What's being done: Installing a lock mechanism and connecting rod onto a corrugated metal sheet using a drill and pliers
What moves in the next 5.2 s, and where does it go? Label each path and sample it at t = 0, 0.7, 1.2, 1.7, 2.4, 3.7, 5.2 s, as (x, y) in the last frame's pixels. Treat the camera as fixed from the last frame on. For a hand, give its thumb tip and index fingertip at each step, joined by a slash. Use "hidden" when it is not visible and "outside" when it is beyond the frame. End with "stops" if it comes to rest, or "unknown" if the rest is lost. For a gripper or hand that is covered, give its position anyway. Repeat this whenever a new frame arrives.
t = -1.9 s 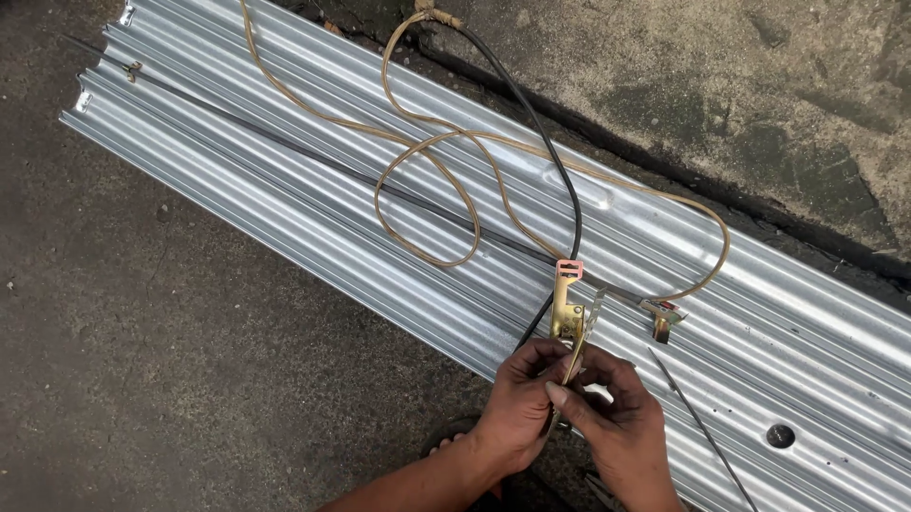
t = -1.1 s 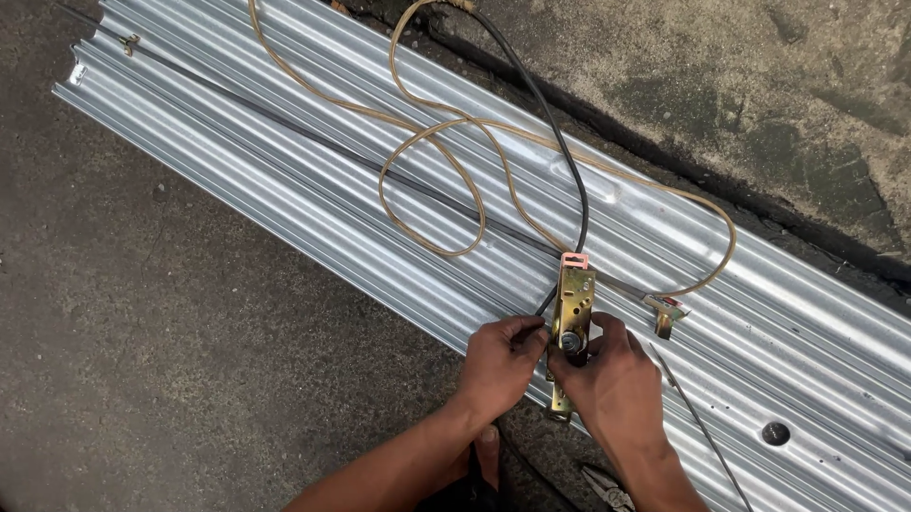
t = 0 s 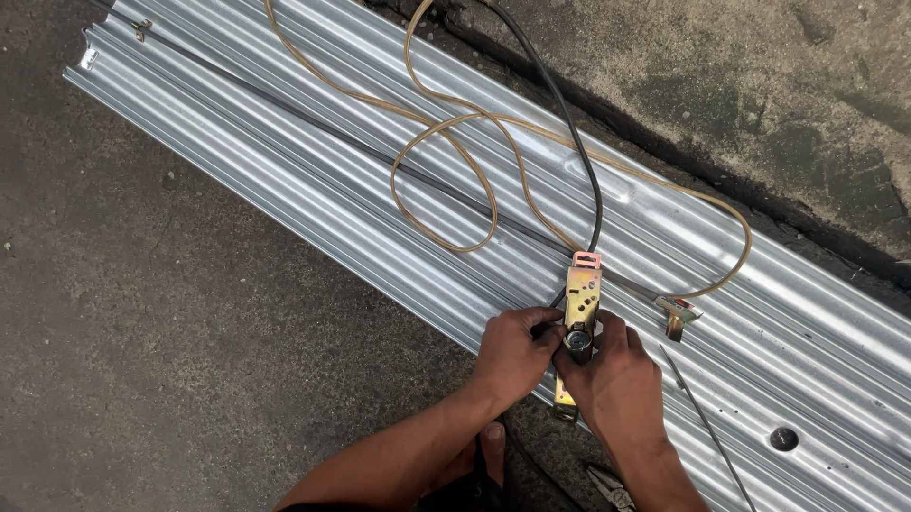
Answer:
perforated brass cover plate: (579, 324) (620, 332) (593, 405) (605, 345) (596, 339) (580, 340) (579, 346)
left hand: (560, 332)/(564, 313) (533, 296)/(536, 279) (571, 413)/(577, 399) (573, 389)/(575, 372) (573, 384)/(574, 366) (559, 383)/(564, 366) (557, 357)/(563, 333)
right hand: (558, 350)/(595, 324) (640, 371)/(639, 317) (620, 406)/(598, 369) (634, 370)/(631, 341) (607, 366)/(605, 345) (592, 367)/(588, 346) (588, 363)/(591, 343)

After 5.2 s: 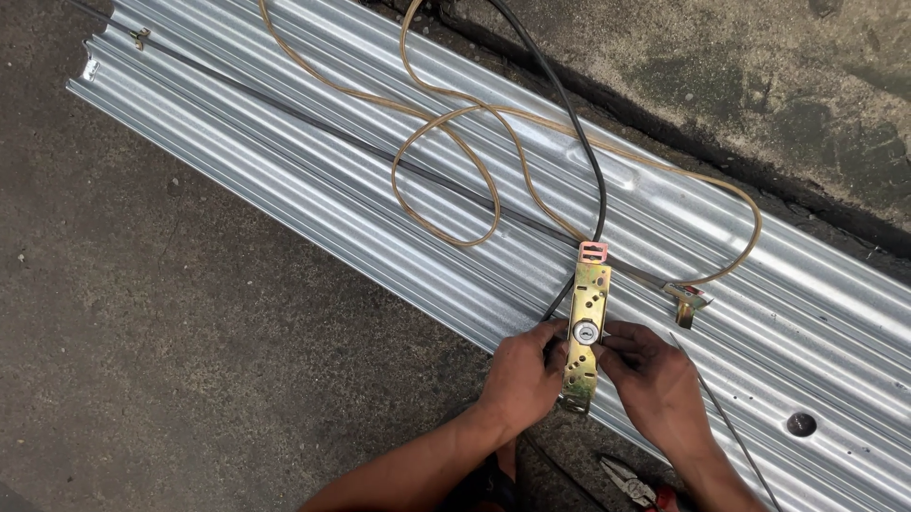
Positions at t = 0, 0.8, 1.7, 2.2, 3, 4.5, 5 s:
brass lock body with key cylinder: (587, 333) (610, 354) (667, 410) (657, 405) (640, 405) (662, 437) (664, 434)
perforated brass cover plate: (587, 334) (609, 354) (664, 404) (655, 397) (635, 400) (654, 433) (659, 433)
left hand: (564, 346)/(570, 323) (597, 377)/(594, 345) (679, 426)/(673, 400) (669, 423)/(662, 393) (644, 418)/(643, 397) (665, 449)/(661, 425) (642, 402)/(670, 397)
right hand: (595, 352)/(599, 332) (619, 382)/(618, 349) (675, 439)/(675, 396) (665, 433)/(664, 391) (639, 433)/(644, 399) (706, 389)/(690, 371) (709, 370)/(706, 362)

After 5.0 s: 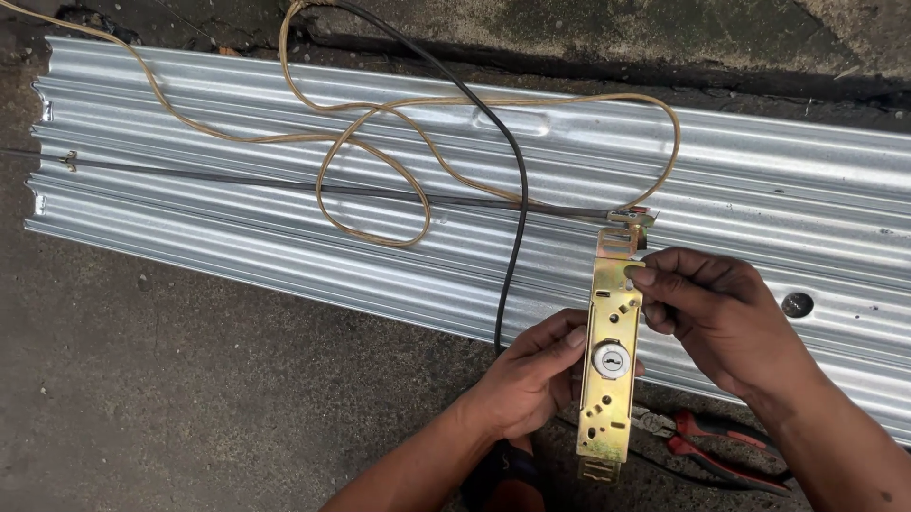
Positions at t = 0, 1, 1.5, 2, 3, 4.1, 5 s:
brass lock body with key cylinder: (611, 361) (567, 303) (551, 285) (540, 271) (533, 258) (530, 256) (548, 283)
perforated brass cover plate: (611, 361) (621, 312) (615, 256) (628, 234) (654, 208) (558, 256) (548, 283)
left hand: (584, 337)/(614, 322) (540, 295)/(551, 274) (534, 283)/(546, 249) (509, 271)/(521, 248) (498, 263)/(510, 232) (495, 262)/(505, 236) (533, 297)/(521, 251)
right hand: (641, 283)/(637, 277) (714, 252)/(706, 258) (729, 271)/(727, 271) (748, 278)/(743, 269) (738, 309)/(727, 277) (636, 351)/(637, 344) unknown

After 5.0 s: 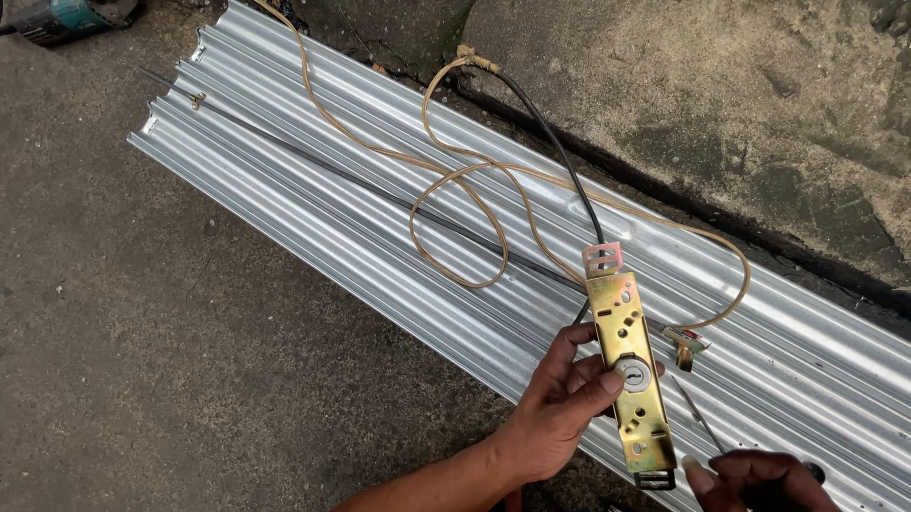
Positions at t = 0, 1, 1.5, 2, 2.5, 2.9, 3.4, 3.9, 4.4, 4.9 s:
brass lock body with key cylinder: (632, 374) (658, 419) (653, 422) (650, 423) (628, 420) (612, 430) (622, 466) (628, 479) (632, 490) (625, 478)
perforated brass cover plate: (632, 374) (657, 414) (653, 418) (651, 419) (628, 419) (614, 429) (622, 465) (629, 472) (634, 478) (627, 466)
left hand: (618, 381)/(611, 337) (641, 392)/(643, 381) (639, 390)/(637, 386) (654, 432)/(632, 384) (632, 429)/(611, 386) (616, 438)/(598, 394) (626, 474)/(608, 426) (632, 490)/(617, 435) (630, 498)/(631, 447) (625, 485)/(625, 435)

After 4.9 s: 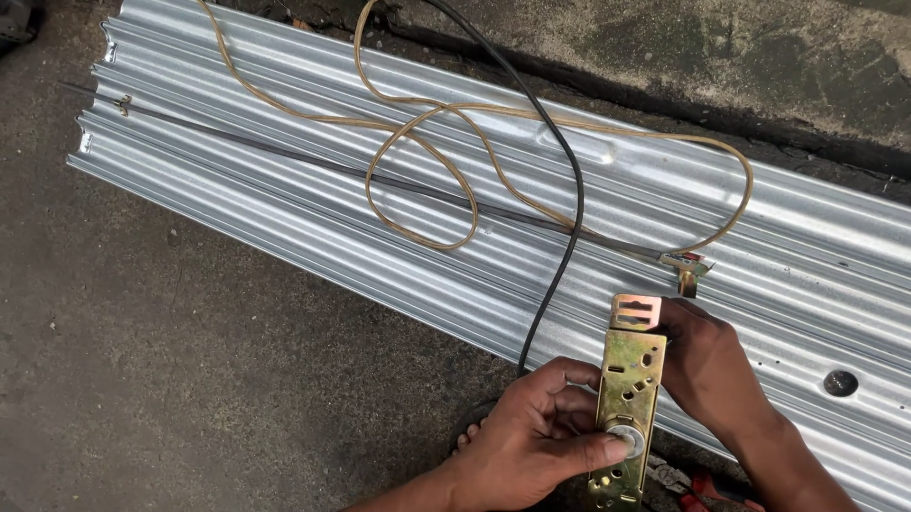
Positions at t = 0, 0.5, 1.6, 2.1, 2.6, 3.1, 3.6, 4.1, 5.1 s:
brass lock body with key cylinder: (623, 441) (611, 436) (610, 393) (611, 382) (609, 370) (610, 359) (617, 361) (637, 398) (644, 431)
perforated brass cover plate: (625, 427) (613, 419) (610, 392) (611, 382) (609, 365) (613, 353) (622, 352) (628, 394) (631, 419)
left hand: (623, 449)/(620, 392) (603, 442)/(609, 385) (609, 407)/(591, 350) (606, 401)/(598, 335) (611, 380)/(594, 313) (640, 409)/(625, 333) (630, 406)/(630, 338) (610, 424)/(634, 365) (600, 446)/(660, 404)
right hand: (651, 344)/(627, 312) (652, 337)/(629, 305) (650, 328)/(642, 324) (659, 362)/(644, 337) (653, 369)/(635, 337) (643, 368)/(633, 338) (650, 377)/(641, 348) (691, 374)/(694, 349) (706, 393)/(690, 367)

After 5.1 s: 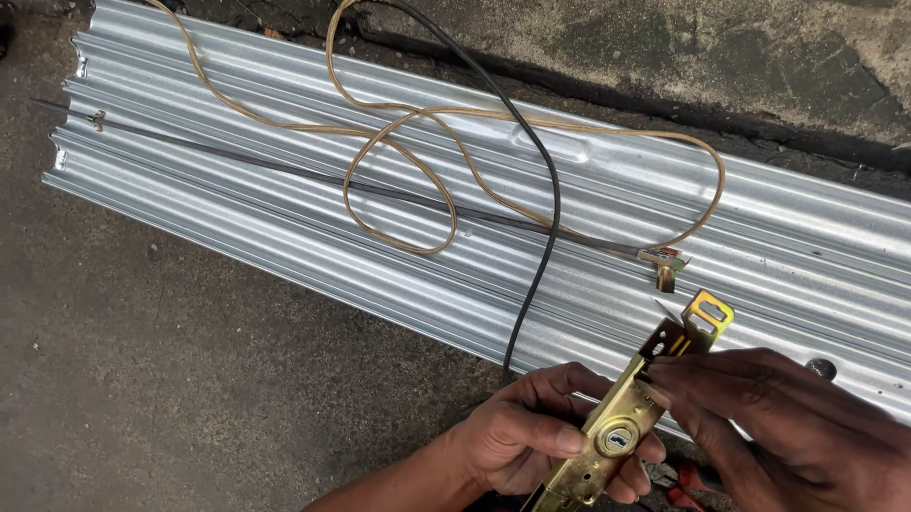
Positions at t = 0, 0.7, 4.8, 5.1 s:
brass lock body with key cylinder: (616, 431) (619, 424) (693, 421) (697, 421)
perforated brass cover plate: (604, 420) (606, 415) (691, 416) (699, 412)
left hand: (574, 448)/(633, 403) (577, 438)/(626, 389) (682, 475)/(702, 415) (682, 474)/(706, 413)
right hand: (667, 394)/(650, 369) (678, 416)/(661, 363) unknown

